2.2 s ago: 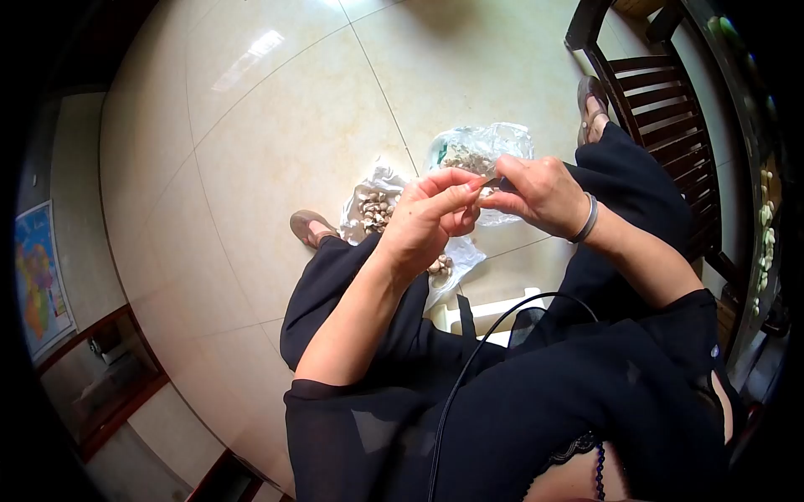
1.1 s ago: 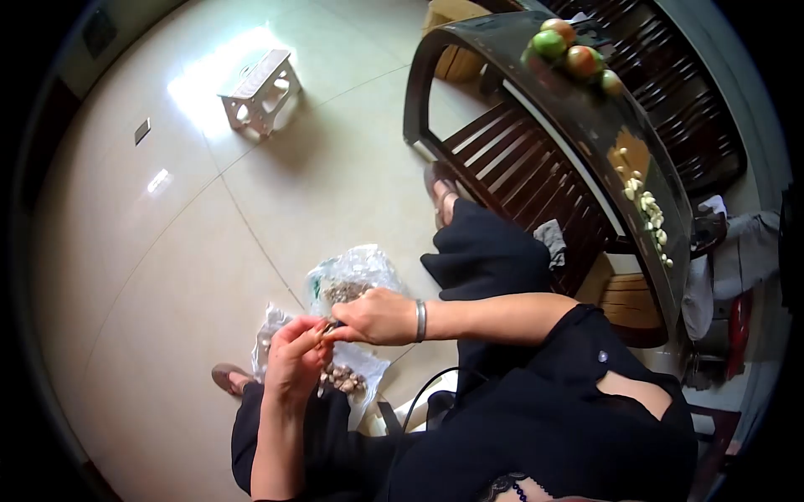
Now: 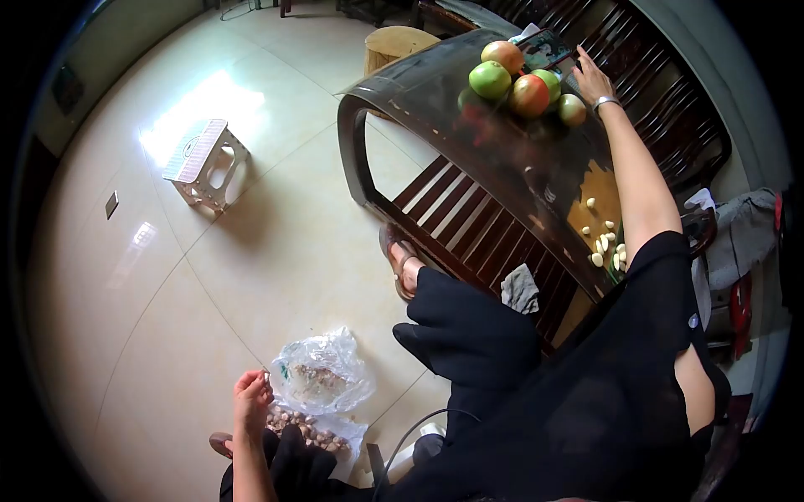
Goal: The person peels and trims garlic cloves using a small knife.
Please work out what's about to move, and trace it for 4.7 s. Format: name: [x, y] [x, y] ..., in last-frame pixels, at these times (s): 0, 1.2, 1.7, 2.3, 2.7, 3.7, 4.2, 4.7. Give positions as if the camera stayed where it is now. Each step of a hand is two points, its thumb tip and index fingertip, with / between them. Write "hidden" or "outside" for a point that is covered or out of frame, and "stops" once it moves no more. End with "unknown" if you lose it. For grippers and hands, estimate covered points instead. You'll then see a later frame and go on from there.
small knife with dark blue handle: [579, 64] [340, 321] [267, 415] [277, 428] [271, 425] [272, 420] stops
pale garlic clove: [266, 375] [271, 389] [259, 428] [270, 435] [267, 428] stops
left hand: [260, 377]/[262, 373] [265, 392]/[269, 382] [250, 432]/[257, 420] unknown
right hand: [572, 67]/[577, 54] [333, 333]/[344, 322] [265, 431]/[269, 409] [275, 445]/[283, 421] [272, 438]/[281, 417] [271, 430]/[286, 414] stops

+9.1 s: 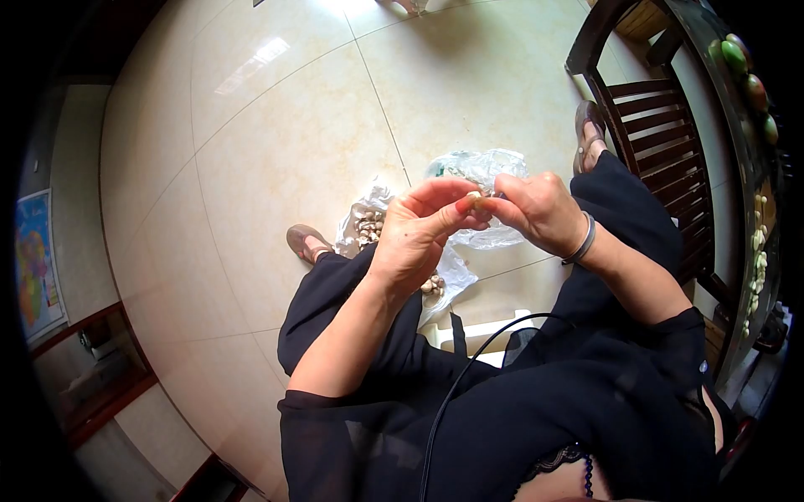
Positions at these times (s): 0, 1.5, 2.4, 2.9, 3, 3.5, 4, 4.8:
small knife with dark blue handle: [499, 196] [524, 180] [530, 187] [532, 184] [533, 180] [523, 184] [523, 188] [503, 191]
pale garlic clove: [475, 198] [472, 186] [476, 194] [475, 192] [474, 190] [476, 194] [479, 196] [449, 191]
left hand: [463, 202]/[474, 187] [463, 200]/[462, 178] [461, 195]/[471, 185] [468, 203]/[469, 176] [466, 204]/[469, 176] [475, 205]/[470, 181] [477, 209]/[477, 187] [446, 190]/[463, 170]
right hand: [484, 209]/[508, 203] [493, 193]/[488, 187] [498, 192]/[492, 193] [498, 192]/[492, 188] [499, 190]/[493, 187] [487, 203]/[496, 187] [497, 197]/[501, 191] [484, 206]/[492, 193]

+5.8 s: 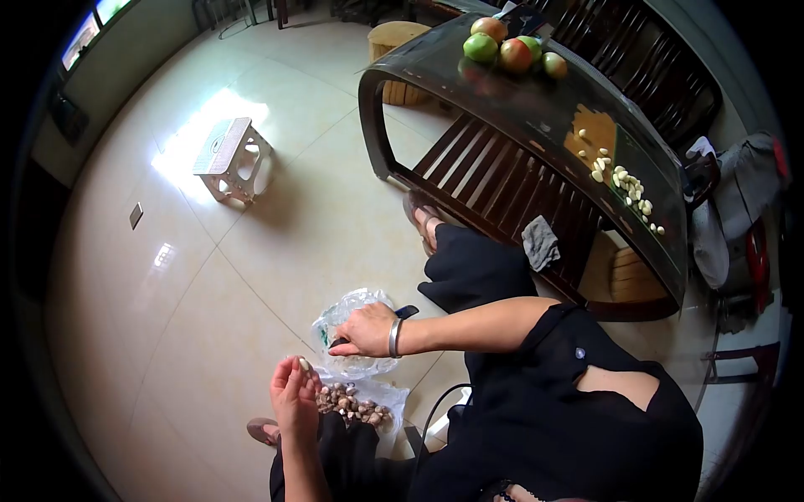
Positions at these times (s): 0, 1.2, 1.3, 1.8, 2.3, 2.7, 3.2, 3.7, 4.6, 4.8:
small knife with dark blue handle: [340, 341] [372, 259] [489, 160] [607, 107] [371, 330] [372, 322] [369, 329] [364, 332] [356, 340] [355, 342]
left hand: [295, 365]/[297, 359] [292, 374]/[299, 381] [282, 380]/[290, 387] [307, 423]/[308, 416] [370, 413]/[368, 414] [393, 383]/[390, 379] [383, 381]/[381, 379] [365, 356]/[357, 351] [329, 417]/[318, 415] [334, 418]/[323, 417]
right hand: [336, 354]/[354, 341] [385, 282]/[366, 268] [494, 174]/[491, 163] [592, 109]/[599, 94] [364, 343]/[368, 336] [368, 332]/[367, 326] [366, 338]/[364, 330] [362, 342]/[362, 335] [359, 347]/[355, 343] [358, 349]/[353, 343]

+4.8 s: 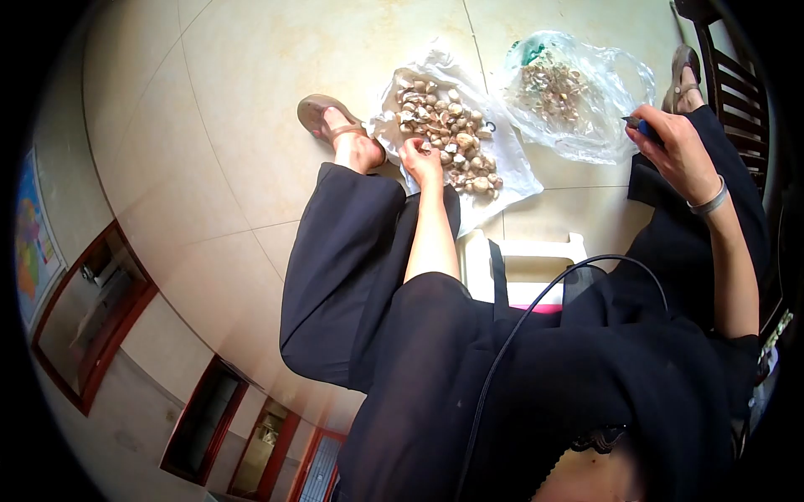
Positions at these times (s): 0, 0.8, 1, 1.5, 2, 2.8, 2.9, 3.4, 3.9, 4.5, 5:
small unpeeled garlic cloves: [425, 147] [427, 144] [430, 160] [438, 174] [432, 161] [422, 140] [419, 142] [427, 174] [441, 172] stops
left hand: [432, 151]/[420, 141] [436, 145]/[428, 139] [434, 160]/[426, 158] [436, 173]/[435, 166] [427, 153]/[418, 142] [431, 142]/[422, 141] [426, 144]/[419, 145] [437, 181]/[428, 180] [458, 174]/[435, 165] [456, 169]/[444, 164] [452, 172]/[445, 167]

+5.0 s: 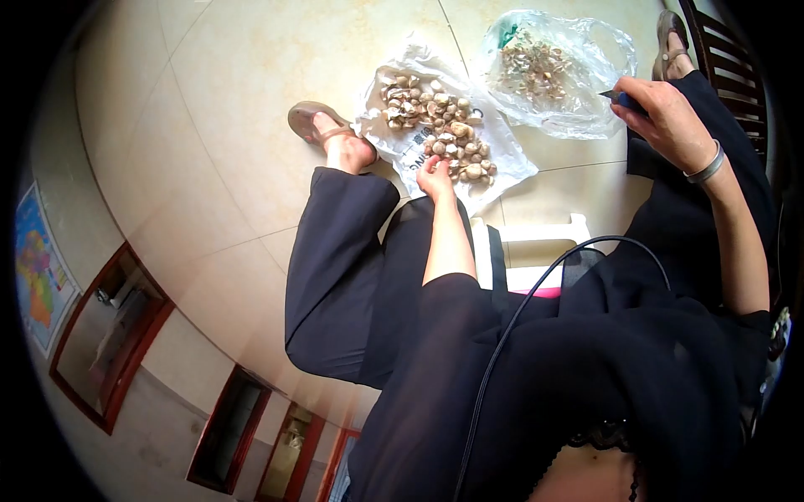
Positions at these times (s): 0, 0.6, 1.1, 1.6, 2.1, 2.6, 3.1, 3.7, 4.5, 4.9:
small knife with dark blue handle: [626, 100] [625, 99] [629, 100] [633, 101] [628, 101] [632, 95] [687, 136] [714, 115] [682, 93] [639, 100]
small unpeeled garlic cloves: [440, 164] [430, 163] [432, 170] [436, 173] [443, 159] [439, 151] [631, 144] [672, 115] [649, 100] [629, 82]
left hand: [446, 162]/[438, 159] [433, 159]/[424, 158] [432, 160]/[430, 162] [436, 160]/[436, 165] [453, 158]/[443, 161] [450, 154]/[450, 160] [628, 134]/[627, 147] [662, 94]/[662, 118] [646, 95]/[639, 101] [637, 86]/[626, 85]
right hand: [622, 108]/[627, 101] [619, 107]/[627, 100] [627, 108]/[634, 101] [629, 106]/[638, 102] [624, 107]/[633, 101] [629, 102]/[640, 99] [670, 152]/[668, 138] [691, 131]/[690, 106] [665, 102]/[658, 97] [628, 113]/[630, 114]

